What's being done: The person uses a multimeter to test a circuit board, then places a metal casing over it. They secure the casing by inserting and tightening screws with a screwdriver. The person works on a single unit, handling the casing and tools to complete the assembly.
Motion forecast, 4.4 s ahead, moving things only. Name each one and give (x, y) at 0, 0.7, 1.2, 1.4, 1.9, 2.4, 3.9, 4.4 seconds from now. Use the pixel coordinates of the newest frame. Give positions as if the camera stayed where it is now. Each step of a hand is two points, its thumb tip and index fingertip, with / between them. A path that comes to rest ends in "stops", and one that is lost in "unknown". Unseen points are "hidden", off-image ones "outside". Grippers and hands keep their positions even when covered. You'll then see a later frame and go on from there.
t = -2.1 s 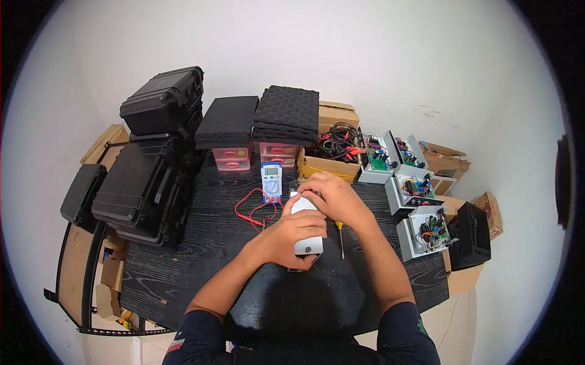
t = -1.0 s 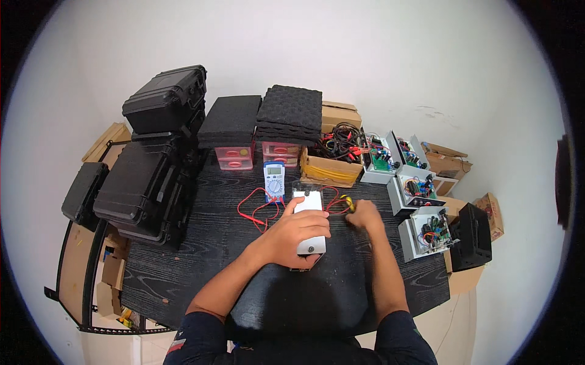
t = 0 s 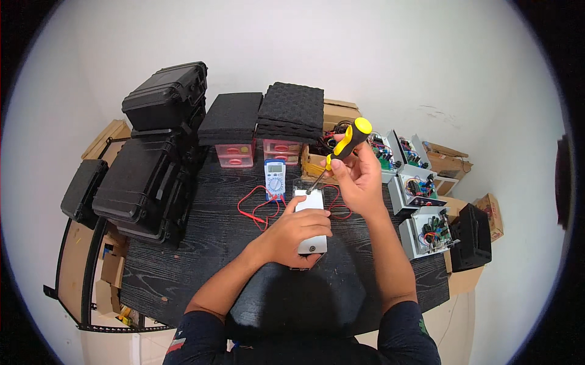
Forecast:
yellow and black screwdriver: (338, 152) (330, 143) (325, 143) (323, 148) (326, 147) (332, 153) (319, 146) (352, 233)
right hand: (333, 159)/(336, 136) (315, 151)/(314, 133) (311, 151)/(317, 139) (310, 152)/(321, 138) (319, 146)/(320, 135) (315, 154)/(322, 141) (310, 156)/(316, 141) (361, 203)/(345, 181)

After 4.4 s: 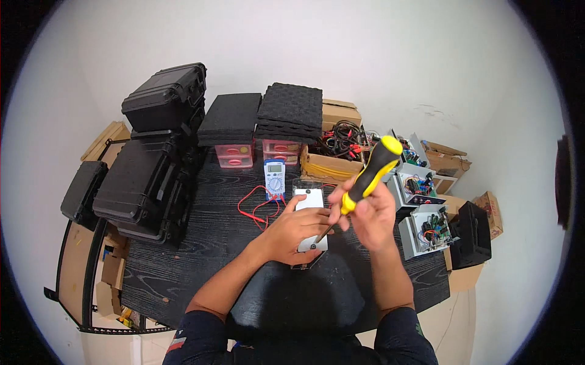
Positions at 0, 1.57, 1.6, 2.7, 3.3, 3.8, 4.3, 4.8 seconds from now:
yellow and black screwdriver: (356, 193) (344, 209) (343, 209) (336, 205) (332, 209) (335, 207) (332, 209) (337, 202)
left hand: (316, 252)/(331, 232) (317, 253)/(327, 235) (317, 253)/(327, 235) (314, 253)/(325, 238) (315, 252)/(324, 238) (315, 253)/(321, 238) (315, 253)/(320, 237) (315, 252)/(328, 231)
right hand: (361, 200)/(345, 178) (334, 222)/(328, 187) (341, 218)/(327, 189) (327, 226)/(320, 194) (325, 229)/(321, 193) (323, 223)/(317, 192) (323, 218)/(317, 200) (333, 210)/(326, 197)

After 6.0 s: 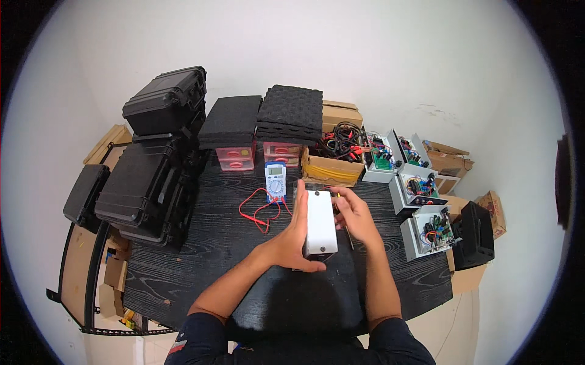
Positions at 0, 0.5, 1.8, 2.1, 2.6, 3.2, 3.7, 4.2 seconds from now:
white metal casing unit: (320, 226) (327, 239) (291, 248) (302, 238) (298, 235) (299, 234) (311, 230) (312, 230)
left hand: (324, 266)/(308, 190) (314, 270)/(323, 207) (297, 238)/(298, 207) (284, 238)/(307, 212) (264, 238)/(312, 233) (280, 233)/(313, 232) (314, 270)/(330, 233) (319, 262)/(331, 232)
right hand: (336, 198)/(333, 193) (347, 205)/(344, 211) (291, 275)/(282, 232) (308, 267)/(309, 204) (301, 272)/(309, 200) (316, 252)/(322, 188) (317, 196)/(319, 193) (318, 199)/(316, 195)

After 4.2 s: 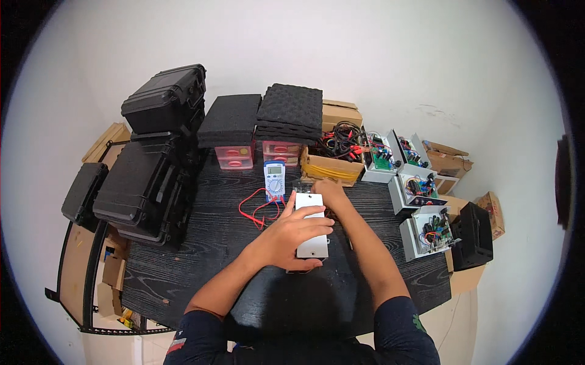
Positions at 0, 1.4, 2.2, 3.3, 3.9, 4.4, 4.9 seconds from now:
right hand: (316, 198)/(314, 195) (315, 194)/(310, 190) (315, 196)/(310, 191) (310, 193)/(317, 191) (317, 200)/(314, 198) (319, 202)/(316, 199) (323, 186)/(323, 182)

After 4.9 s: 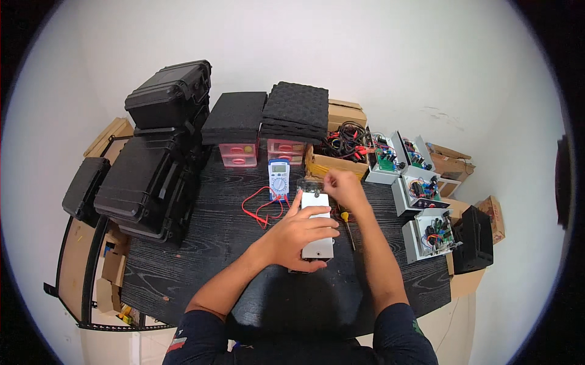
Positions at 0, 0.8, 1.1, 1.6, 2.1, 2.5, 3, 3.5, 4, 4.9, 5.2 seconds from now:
yellow and black screwdriver: (346, 217) (346, 217) (346, 217) (346, 217) (346, 217) (350, 214) (403, 223) (395, 229) (391, 232) (384, 225) (389, 229)
small dark screw: hidden (317, 252) (317, 252) (320, 253) (324, 253) (324, 253) (324, 253) (325, 253) (327, 253) stops
left hand: (321, 262)/(336, 236) (318, 264)/(333, 238) (319, 264)/(332, 239) (318, 264)/(335, 237) (324, 265)/(340, 249) (327, 262)/(341, 252) (326, 260)/(336, 253) (326, 260)/(335, 252) (328, 261)/(337, 251) stops
right hand: (326, 186)/(327, 182) (323, 259)/(322, 252) (325, 259)/(323, 252) (323, 261)/(322, 251) (344, 206)/(351, 202) (344, 208)/(348, 199) (401, 229)/(403, 194) (391, 238)/(398, 204) (383, 240)/(385, 207) (371, 236)/(369, 206) (369, 239)/(375, 200)

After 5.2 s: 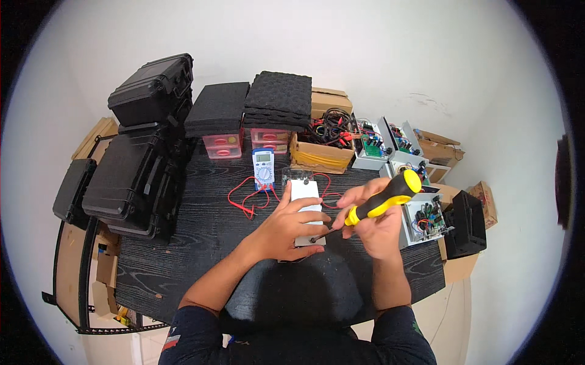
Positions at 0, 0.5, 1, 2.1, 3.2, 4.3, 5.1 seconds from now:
yellow and black screwdriver: (367, 209) (365, 202) (364, 212) (369, 206) (365, 202) (356, 194) (360, 196)
left hand: (320, 249)/(324, 235) (319, 250)/(328, 233) (318, 250)/(330, 233) (321, 247)/(324, 233) (319, 239)/(325, 223) stops
right hand: (355, 225)/(359, 185) (361, 218)/(354, 189) (353, 231)/(352, 199) (364, 217)/(352, 184) (343, 212)/(359, 189) (344, 207)/(347, 179) (339, 214)/(350, 188)

